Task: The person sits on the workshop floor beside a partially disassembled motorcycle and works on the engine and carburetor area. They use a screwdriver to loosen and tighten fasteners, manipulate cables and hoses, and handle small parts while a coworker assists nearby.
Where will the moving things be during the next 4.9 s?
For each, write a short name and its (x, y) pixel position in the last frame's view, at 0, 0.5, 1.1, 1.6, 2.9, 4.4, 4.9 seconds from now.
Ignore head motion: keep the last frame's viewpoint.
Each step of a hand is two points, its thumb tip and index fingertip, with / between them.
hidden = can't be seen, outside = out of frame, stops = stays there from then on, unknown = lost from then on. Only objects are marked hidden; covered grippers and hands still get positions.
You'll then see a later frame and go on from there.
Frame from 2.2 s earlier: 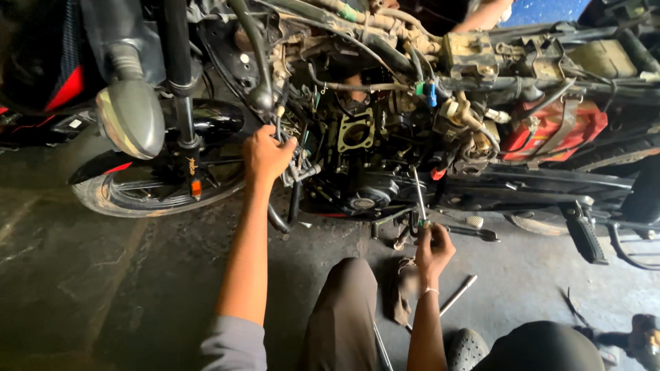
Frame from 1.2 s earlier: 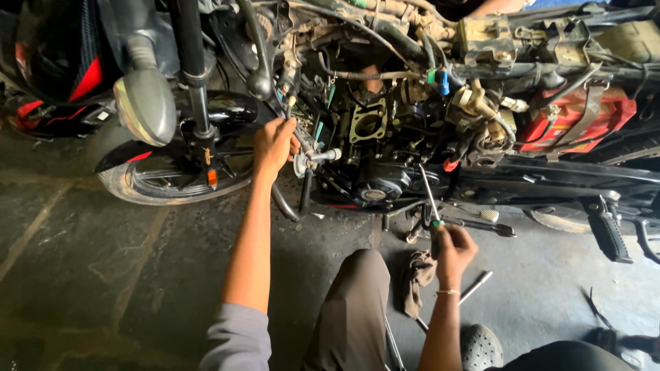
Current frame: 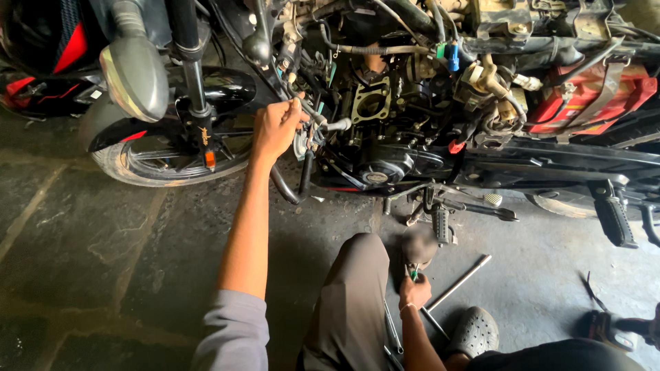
green-handled screwdriver: (415, 270) (417, 274) (424, 267) (430, 263) stops
grey spark plug cap with lead: (328, 126) (327, 120) (301, 97) (285, 101) (247, 112) (265, 131) (261, 128)
left hand: (301, 97)/(306, 107) (300, 98)/(305, 107) (292, 106)/(289, 73) (288, 100)/(284, 73) (267, 106)/(263, 80) (284, 117)/(265, 72) (292, 112)/(274, 68)
right hand: (409, 265)/(419, 265) (406, 272)/(420, 274) (404, 255)/(410, 248) (325, 146)/(326, 139) (294, 125)/(303, 115) (305, 127)/(303, 117) (301, 123)/(302, 119)

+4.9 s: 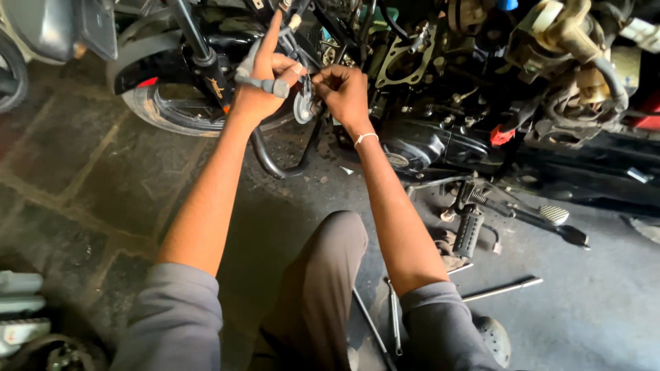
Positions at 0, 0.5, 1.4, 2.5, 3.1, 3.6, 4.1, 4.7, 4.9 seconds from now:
grey spark plug cap with lead: (259, 83) (253, 84) (256, 83) (306, 91) (302, 87) (309, 98) (303, 98) (289, 100) (286, 97)
left hand: (299, 67)/(276, 7) (299, 60)/(274, 0) (301, 68)/(311, 64) (298, 75)/(302, 69) (307, 70)/(310, 59) (310, 75)/(308, 68) (306, 71)/(311, 63) (305, 70)/(310, 57) (303, 59)/(309, 49)
right hand: (314, 81)/(314, 76) (306, 79)/(313, 70) (323, 86)/(333, 62) (317, 77)/(320, 69) (316, 82)/(315, 73) (304, 82)/(310, 67) (306, 76)/(306, 59) (303, 77)/(309, 67) (295, 86)/(309, 63)

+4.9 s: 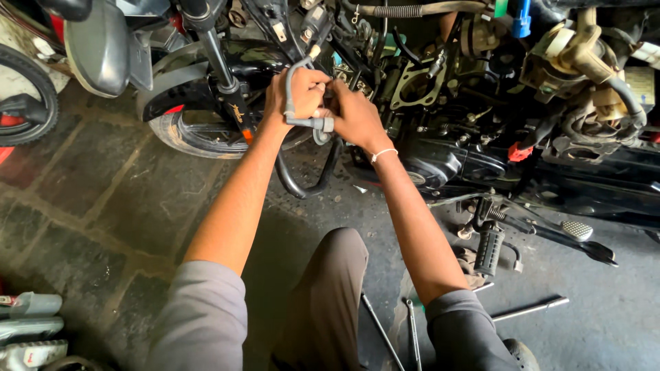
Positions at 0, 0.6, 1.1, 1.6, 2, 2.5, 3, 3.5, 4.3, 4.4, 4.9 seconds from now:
grey spark plug cap with lead: (305, 122) (298, 122) (291, 118) (308, 124) (299, 119) (317, 124) (314, 125) (302, 122) (298, 121) (297, 121) (283, 120)
left hand: (322, 86)/(328, 77) (320, 82)/(330, 79) (318, 79)/(329, 73) (318, 101)/(327, 93) (316, 90)/(329, 84) (325, 98)/(326, 85) (323, 102)/(323, 96) (327, 103)/(325, 99) (314, 89)/(327, 83) (313, 88)/(327, 82) (308, 83)/(324, 79)
right hand: (315, 111)/(327, 90) (342, 87)/(341, 85) (319, 104)/(327, 104) (334, 106)/(334, 103) (319, 114)/(331, 98) (323, 112)/(331, 93) (323, 104)/(332, 96) (421, 89)/(440, 95) (396, 206)/(380, 185) (377, 186)/(371, 169) (332, 107)/(334, 99)

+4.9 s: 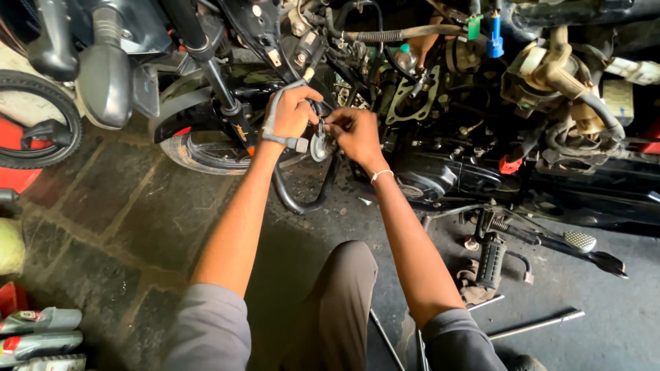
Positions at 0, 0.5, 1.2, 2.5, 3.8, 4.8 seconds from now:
grey spark plug cap with lead: (282, 139) (291, 140) (290, 139) (298, 138) (340, 128) (362, 137)
left hand: (305, 103)/(320, 98) (315, 101)/(321, 93) (321, 105)/(323, 99) (326, 109)/(327, 99) (333, 107)/(324, 109) (337, 114)/(326, 114)
right hand: (329, 125)/(330, 118) (333, 110)/(327, 100) (320, 93)/(321, 87) (371, 205)/(371, 201) (350, 173)/(346, 153) (488, 275)/(477, 236)

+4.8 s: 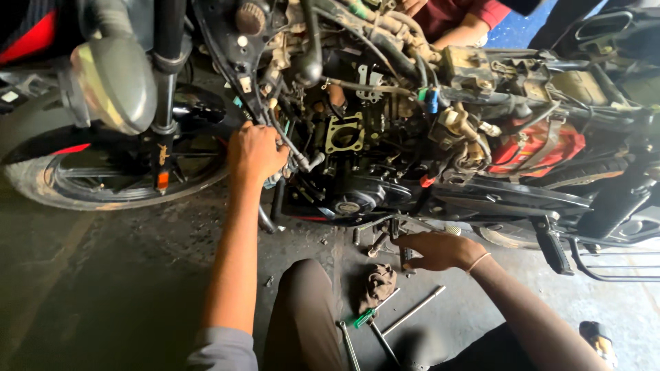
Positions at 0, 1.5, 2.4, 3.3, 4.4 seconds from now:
grey spark plug cap with lead: (307, 166) (310, 166) (309, 167) (307, 167) (287, 177)
left hand: (286, 145)/(273, 144) (287, 147)/(275, 145) (285, 147)/(276, 144) (284, 145)/(273, 145) (252, 183)/(250, 150)
right hand: (406, 266)/(392, 240) (412, 266)/(396, 240) (409, 268)/(395, 240) (409, 267)/(397, 240) (493, 128)/(474, 92)

